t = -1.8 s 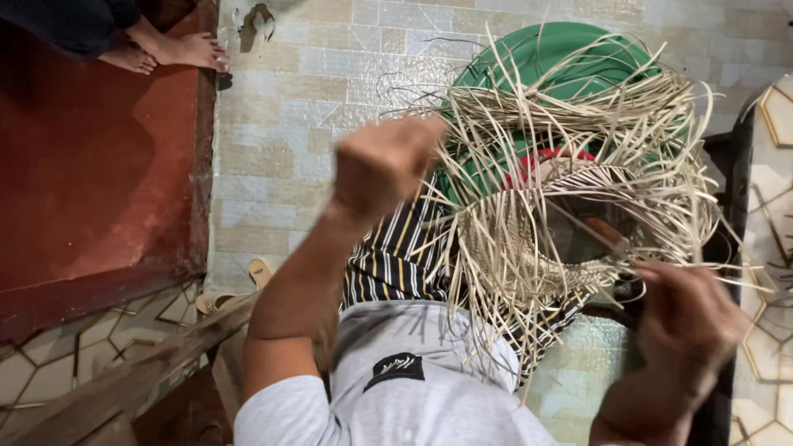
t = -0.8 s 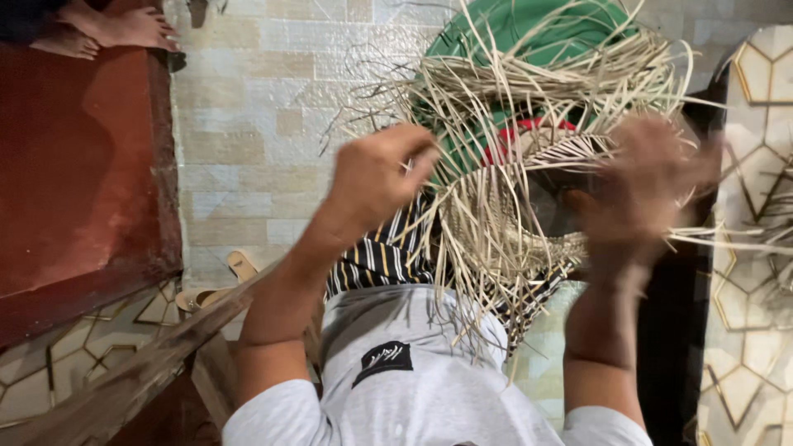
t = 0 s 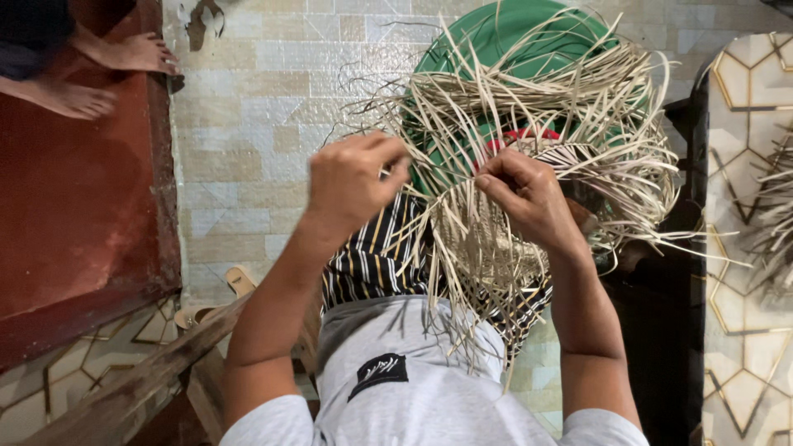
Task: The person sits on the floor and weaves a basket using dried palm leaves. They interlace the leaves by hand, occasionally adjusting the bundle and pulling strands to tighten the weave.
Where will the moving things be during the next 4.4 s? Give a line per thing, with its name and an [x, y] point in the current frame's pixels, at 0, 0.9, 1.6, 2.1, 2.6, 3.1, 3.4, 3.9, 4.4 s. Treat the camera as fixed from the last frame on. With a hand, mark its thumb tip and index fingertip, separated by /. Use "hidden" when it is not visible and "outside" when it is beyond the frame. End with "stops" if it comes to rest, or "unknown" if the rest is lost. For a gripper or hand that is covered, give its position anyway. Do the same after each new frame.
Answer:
partly woven palm leaf basket: [548, 213] [539, 209] [529, 217] [522, 218] stops
single dried palm strip: [444, 191] [452, 186] [392, 179] [426, 236] [435, 205] [451, 216] [452, 217] [435, 211] [451, 216]
left hand: [410, 162]/[403, 163] [434, 190]/[422, 191] [431, 216]/[427, 204] [428, 212]/[429, 205] [383, 180]/[418, 203] [425, 217]/[424, 214] [425, 216]/[424, 211] stops
right hand: [478, 181]/[477, 181] [474, 183]/[475, 179] [417, 178]/[414, 179] [433, 256]/[432, 253] [448, 201]/[458, 199] [445, 201]/[452, 200] [441, 202]/[447, 200] [435, 207]/[440, 204] [447, 198]/[448, 195]

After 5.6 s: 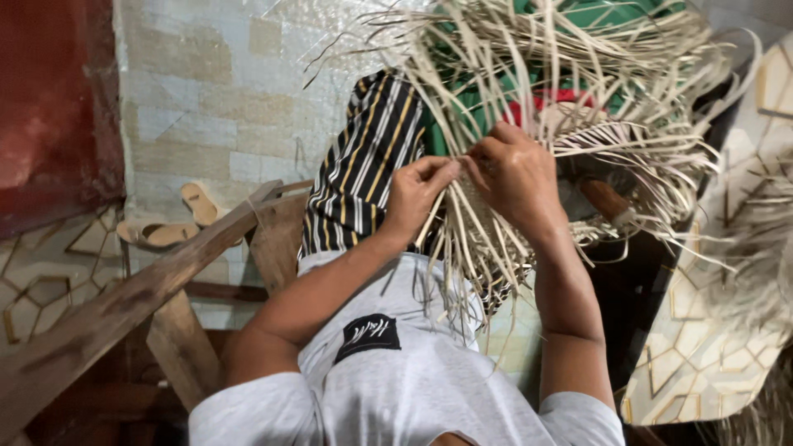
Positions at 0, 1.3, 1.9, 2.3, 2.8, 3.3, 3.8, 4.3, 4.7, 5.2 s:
left hand: [460, 165]/[460, 161] [445, 158]/[444, 161] [451, 162]/[449, 161] [448, 164]/[448, 163] [456, 176]/[452, 170] [449, 162]/[454, 159] [459, 162]/[456, 155] [461, 170]/[465, 163] [461, 157]/[459, 159] [463, 158]/[459, 168]
right hand: [468, 163]/[477, 160] [504, 158]/[536, 135] [493, 177]/[492, 149] [464, 183]/[460, 178] [463, 163]/[463, 158] [471, 182]/[469, 179] [469, 160]/[473, 157] [478, 151]/[480, 154] [483, 183]/[487, 180] [474, 153]/[478, 151]

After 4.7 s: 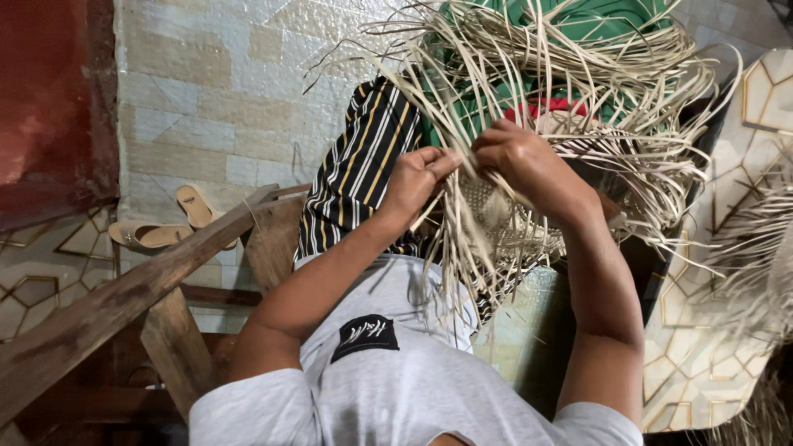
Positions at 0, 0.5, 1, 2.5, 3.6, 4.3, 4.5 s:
left hand: [460, 159]/[458, 161] [463, 161]/[458, 171] [470, 167]/[468, 175] [485, 159]/[483, 158] [495, 150]/[482, 163] [503, 160]/[481, 173] [500, 151]/[494, 145]
right hand: [481, 185]/[485, 182] [473, 156]/[477, 154] [473, 148]/[481, 145] [494, 169]/[489, 166] [506, 164]/[501, 164] [510, 153]/[518, 148] [504, 153]/[511, 149]

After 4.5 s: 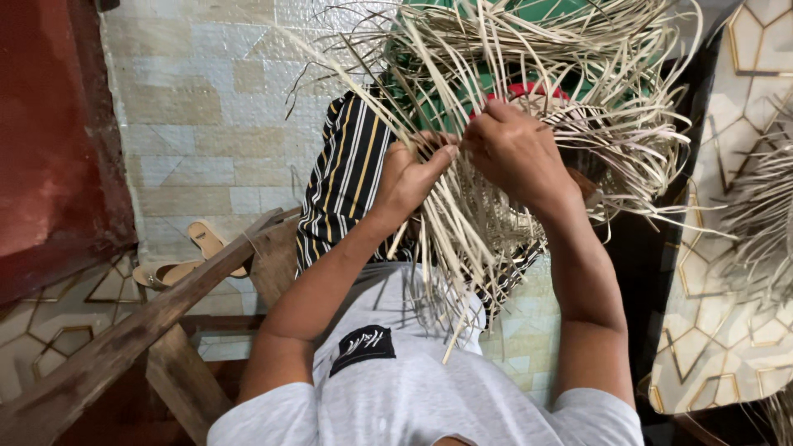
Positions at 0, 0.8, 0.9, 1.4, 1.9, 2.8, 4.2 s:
single dried palm strip: hidden hidden hidden hidden hidden [515, 262] [564, 269]
left hand: [463, 149]/[459, 142] [461, 147]/[454, 153] [464, 141]/[458, 148] [475, 142]/[460, 156] [479, 141]/[465, 155] [467, 139]/[455, 140] [461, 138]/[430, 132]
right hand: [471, 149]/[475, 144] [474, 184]/[473, 188] [472, 189]/[472, 189] [473, 187]/[480, 186] [460, 183]/[475, 180] [542, 277]/[537, 283] [586, 285]/[578, 278]

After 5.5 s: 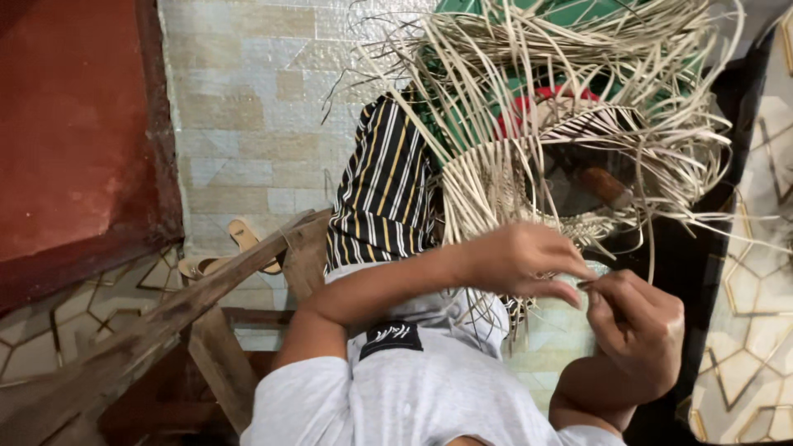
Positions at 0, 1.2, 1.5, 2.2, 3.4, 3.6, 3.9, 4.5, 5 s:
single dried palm strip: [587, 284] hidden hidden hidden [406, 163] [454, 153] [454, 134] [374, 148] [409, 139]
left hand: [571, 291]/[587, 271] [303, 219]/[330, 226] [270, 207]/[273, 209] [400, 166]/[408, 167] [310, 141]/[316, 147] [421, 172]/[422, 168] [412, 172]/[413, 167] [320, 136]/[304, 136] [373, 150]/[369, 149]
right hand: [599, 287]/[586, 290] [698, 211]/[673, 209] [696, 214]/[664, 212] [516, 209]/[517, 179] [511, 113]/[521, 128] [482, 121]/[493, 132] [484, 117]/[494, 104] [455, 176]/[447, 164] [521, 118]/[530, 105]

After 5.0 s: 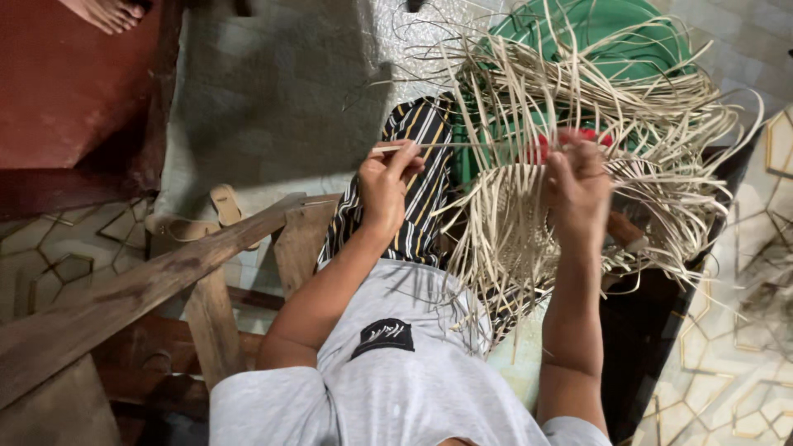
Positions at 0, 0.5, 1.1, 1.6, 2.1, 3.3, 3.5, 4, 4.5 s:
single dried palm strip: [452, 145] [468, 166] [492, 169] [511, 199] [515, 202] hidden hidden hidden hidden
single dried palm strip: hidden hidden hidden hidden hidden [510, 187] [509, 189] [505, 170] [491, 168]
left hand: [415, 147]/[410, 145] [420, 163]/[425, 162] [481, 177]/[478, 178] [476, 184]/[471, 186] [478, 184]/[478, 176] [458, 186]/[458, 182] [452, 188]/[455, 184] [467, 173]/[467, 171] [469, 172]/[467, 165]
right hand: [562, 151]/[573, 142] [502, 166]/[504, 163] [503, 170]/[513, 168] [502, 170]/[514, 167] [503, 169]/[510, 168] [564, 188]/[563, 196] [566, 192]/[562, 206] [552, 165]/[546, 174] [507, 172]/[515, 172]

